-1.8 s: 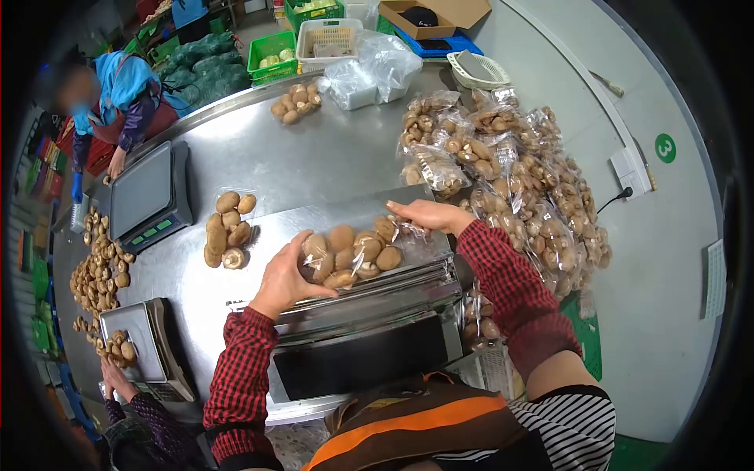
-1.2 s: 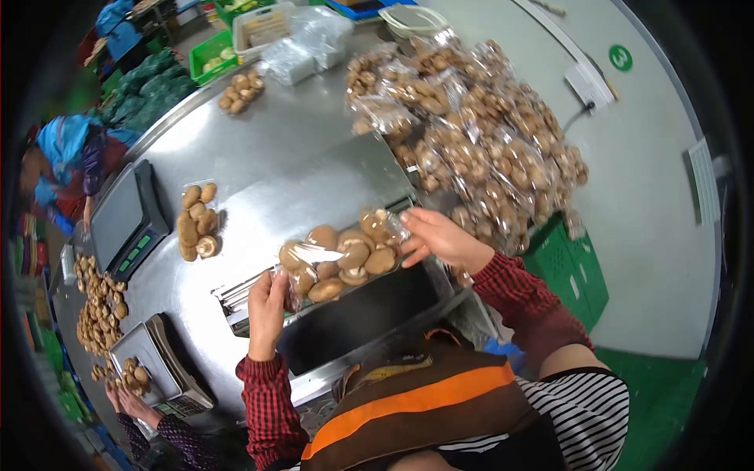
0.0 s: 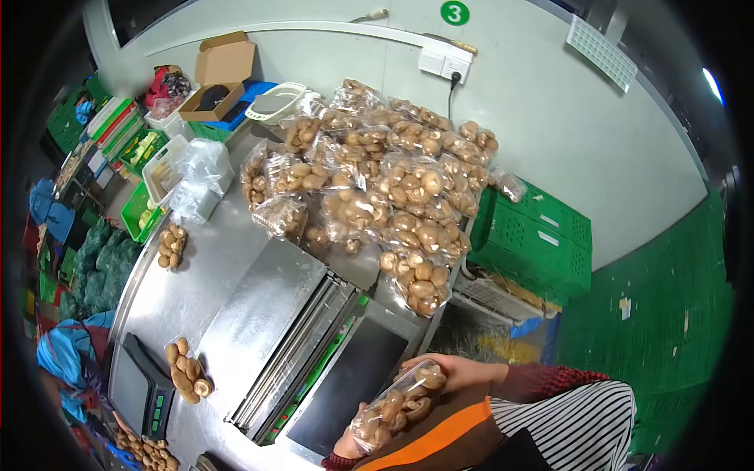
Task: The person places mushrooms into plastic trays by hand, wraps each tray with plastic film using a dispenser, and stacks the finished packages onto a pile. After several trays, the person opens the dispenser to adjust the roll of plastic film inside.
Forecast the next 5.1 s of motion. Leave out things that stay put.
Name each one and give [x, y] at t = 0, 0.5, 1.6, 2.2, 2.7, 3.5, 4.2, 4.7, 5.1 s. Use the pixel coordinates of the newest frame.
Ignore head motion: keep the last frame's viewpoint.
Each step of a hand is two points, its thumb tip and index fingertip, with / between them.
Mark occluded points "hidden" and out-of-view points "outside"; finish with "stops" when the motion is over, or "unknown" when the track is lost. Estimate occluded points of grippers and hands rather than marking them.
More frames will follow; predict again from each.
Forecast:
clear tray of mushrooms: [398, 406] [311, 148] hidden hidden hidden hidden hidden hidden hidden
clear tray of mushrooms: [187, 371] [187, 371] [187, 371] [187, 371] [266, 323] [276, 332] [386, 375] [396, 418] [349, 242]
clear plastic wrapping film: [304, 341] [304, 341] [304, 341] [295, 352] [259, 305] [299, 340] [304, 358] stops
left hand: [362, 397]/[393, 396] [266, 368]/[261, 362] [240, 361]/[202, 356] [239, 405]/[250, 419] [252, 348]/[221, 332] [229, 365]/[242, 374] [330, 379]/[328, 392] [353, 413]/[396, 414] [335, 362]/[354, 350]
right hand: [429, 395]/[405, 365] [338, 144]/[350, 140] [272, 290]/[275, 276] [311, 282]/[326, 291] [250, 270]/[254, 276] [282, 276]/[285, 285] [420, 331]/[425, 338] [425, 380]/[407, 378] [386, 225]/[375, 217]

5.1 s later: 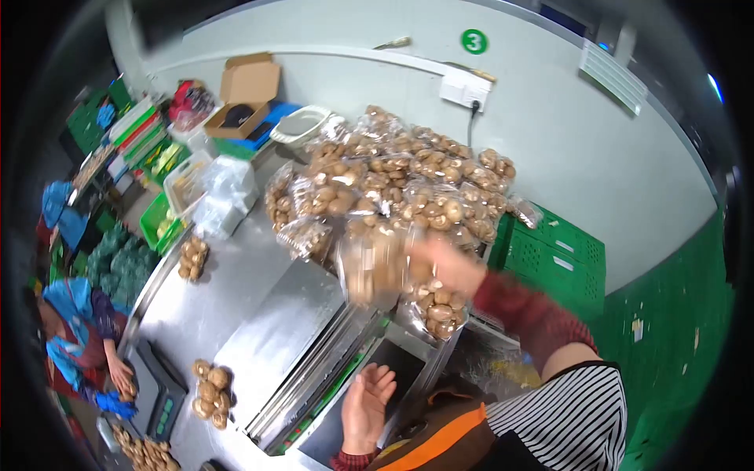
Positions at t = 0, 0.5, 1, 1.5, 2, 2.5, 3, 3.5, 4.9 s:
clear tray of mushrooms: [212, 393] [212, 393] [218, 381] [279, 338] [276, 340] [276, 340] [280, 346] [303, 363] [390, 414]
clear plastic wrapping film: [320, 367] [320, 367] [320, 367] [320, 367] [328, 360] [273, 325] [321, 305] [327, 372] [323, 371]
left hand: [356, 377]/[374, 367] [227, 411]/[182, 421] [234, 398]/[186, 385] [285, 358]/[240, 338] [285, 401]/[285, 413] [212, 342]/[217, 335] [274, 374]/[243, 357] [258, 389]/[269, 397] [373, 397]/[407, 389]
right hand: [411, 250]/[401, 242] [196, 340]/[198, 332] [219, 358]/[205, 351] [276, 306]/[277, 299] [339, 324]/[353, 318] [262, 263]/[260, 272] [277, 303]/[302, 298] [321, 308]/[324, 318] [412, 393]/[400, 377]

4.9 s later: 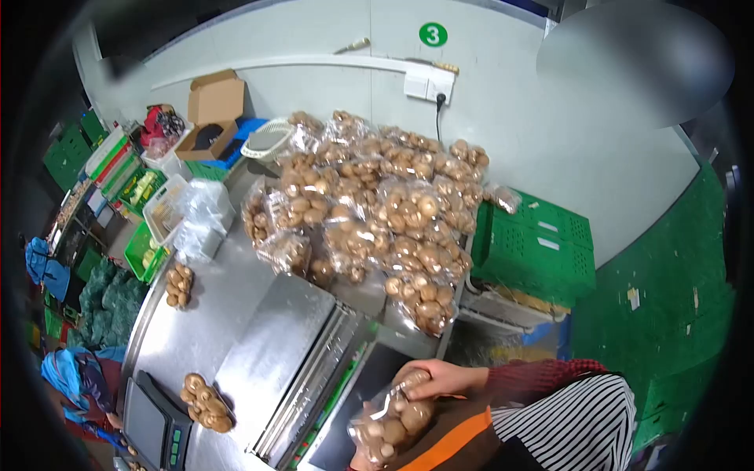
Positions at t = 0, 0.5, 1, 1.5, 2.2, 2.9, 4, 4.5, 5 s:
clear tray of mushrooms: [392, 418] [307, 142] hidden hidden hidden hidden hidden hidden hidden
clear tray of mushrooms: [206, 403] [206, 403] [208, 404] [266, 357] [244, 368] [274, 361] [380, 404] [428, 436] [380, 387]
clear plastic wrapping film: [316, 377] [316, 377] [316, 377] [316, 377] [293, 379] [300, 319] [317, 381] stops
left hand: [372, 404]/[405, 392] [292, 404]/[302, 398] [227, 406]/[185, 417] [288, 391]/[226, 356] [221, 442]/[237, 453] [274, 395]/[235, 373] [332, 429]/[338, 437] [377, 426]/[382, 431] [356, 382]/[387, 369]
right hand: [409, 395]/[396, 380] [324, 140]/[327, 145] [185, 408]/[176, 395] [263, 338]/[259, 308] [298, 291]/[314, 300] [260, 324]/[287, 317] [407, 367]/[414, 367] [409, 433]/[396, 435] [394, 366]/[390, 355]

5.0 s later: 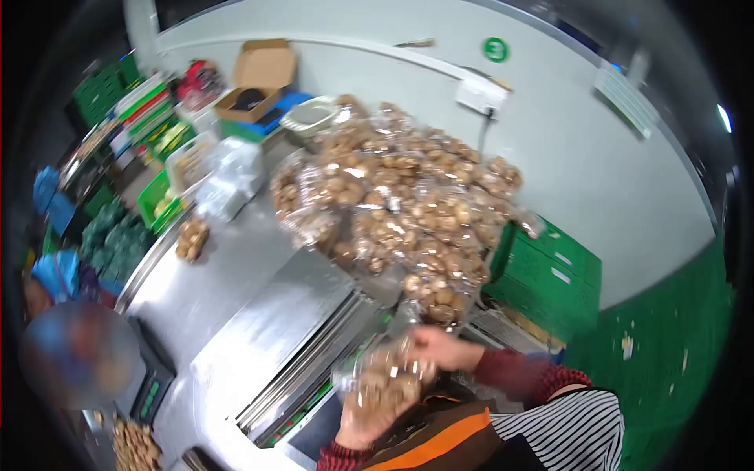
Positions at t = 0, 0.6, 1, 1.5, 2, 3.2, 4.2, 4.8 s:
clear tray of mushrooms: hidden [159, 393] [159, 393] [208, 373] [261, 330] [270, 328] [293, 357] [388, 398]
clear plastic wrapping film: [316, 363] [316, 363] [316, 363] [316, 363] [316, 363] [257, 301] [322, 318] [299, 376]
left hand: [368, 369]/[400, 361] [294, 380]/[284, 369] [174, 408]/[170, 407] [200, 364]/[198, 365] [255, 336]/[238, 334] [237, 329]/[232, 319] [251, 380]/[262, 388] [338, 401]/[335, 413]
right hand: [405, 360]/[401, 349] [260, 256]/[258, 262] [216, 355]/[226, 350] [227, 342]/[230, 330] [273, 294]/[279, 288] [276, 256]/[271, 268] [329, 297]/[324, 307] [439, 351]/[443, 360]

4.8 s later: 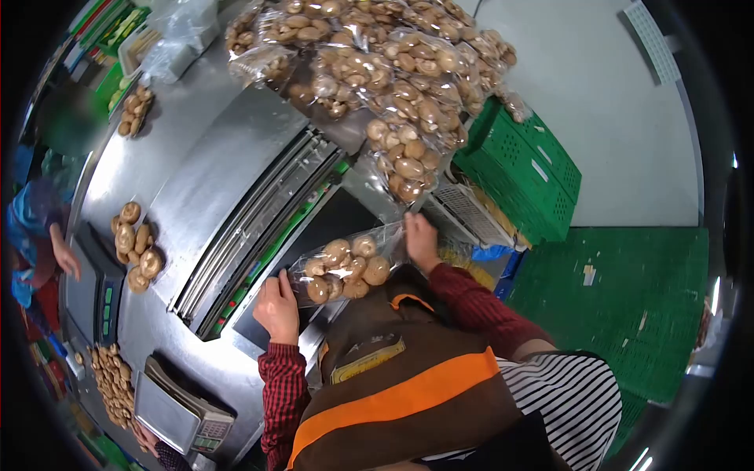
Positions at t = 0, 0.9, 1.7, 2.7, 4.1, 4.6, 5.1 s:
clear tray of mushrooms: [342, 270] [341, 165] hidden hidden hidden hidden hidden
clear tray of mushrooms: [137, 246] [137, 246] [148, 240] [216, 175] [204, 174] [203, 178] [209, 182]
clear plastic wrapping film: [259, 226] [259, 226] [259, 226] [259, 226] [241, 224] [203, 156] [262, 143]
left hand: [283, 272]/[280, 288] [287, 230]/[326, 223] [162, 242]/[115, 262] [174, 207]/[158, 196] [186, 293]/[192, 319] [192, 208]/[174, 189] [199, 230]/[175, 209]
right hand: [404, 216]/[407, 228] [373, 137]/[354, 136] [117, 252]/[122, 239] [246, 122]/[245, 125] [303, 134]/[322, 142] [221, 108]/[221, 123] [237, 134]/[266, 136]

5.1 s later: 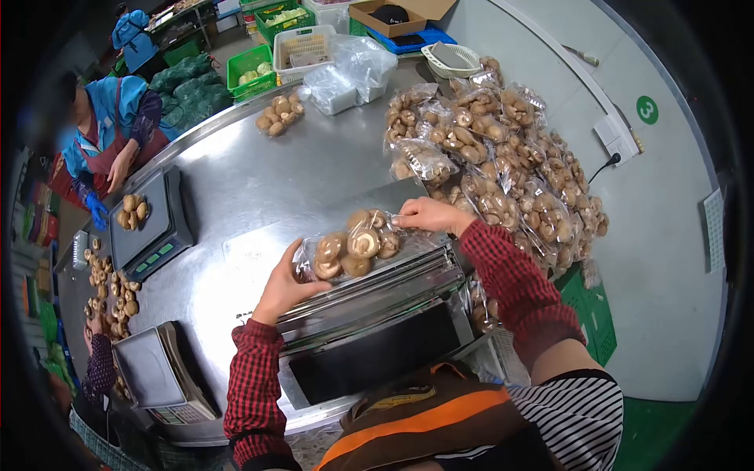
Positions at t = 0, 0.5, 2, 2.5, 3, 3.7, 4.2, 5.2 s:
clear tray of mushrooms: [351, 246] [388, 316] [467, 288] hidden hidden hidden hidden hidden
clear tray of mushrooms: [279, 114] [279, 114] [279, 114] [279, 114] [280, 111] [298, 159] [302, 179] [302, 179]
single brown mushroom: hidden hidden hidden hidden hidden [333, 148] [347, 171] hidden
clear plastic wrapping film: [406, 238] [426, 293] [342, 302] stops
left hand: [326, 282]/[306, 247] [326, 324]/[328, 341] [433, 339]/[457, 330] [238, 232]/[246, 226] [178, 285]/[181, 282] [204, 291]/[209, 289] [201, 300]/[207, 300] [211, 285]/[204, 284]
right hand: [392, 219]/[409, 231] [447, 288]/[438, 302] [499, 291]/[490, 273] [367, 134]/[362, 140] [304, 125]/[301, 116] [328, 190]/[318, 182] [348, 181]/[345, 165] [224, 208]/[227, 203]

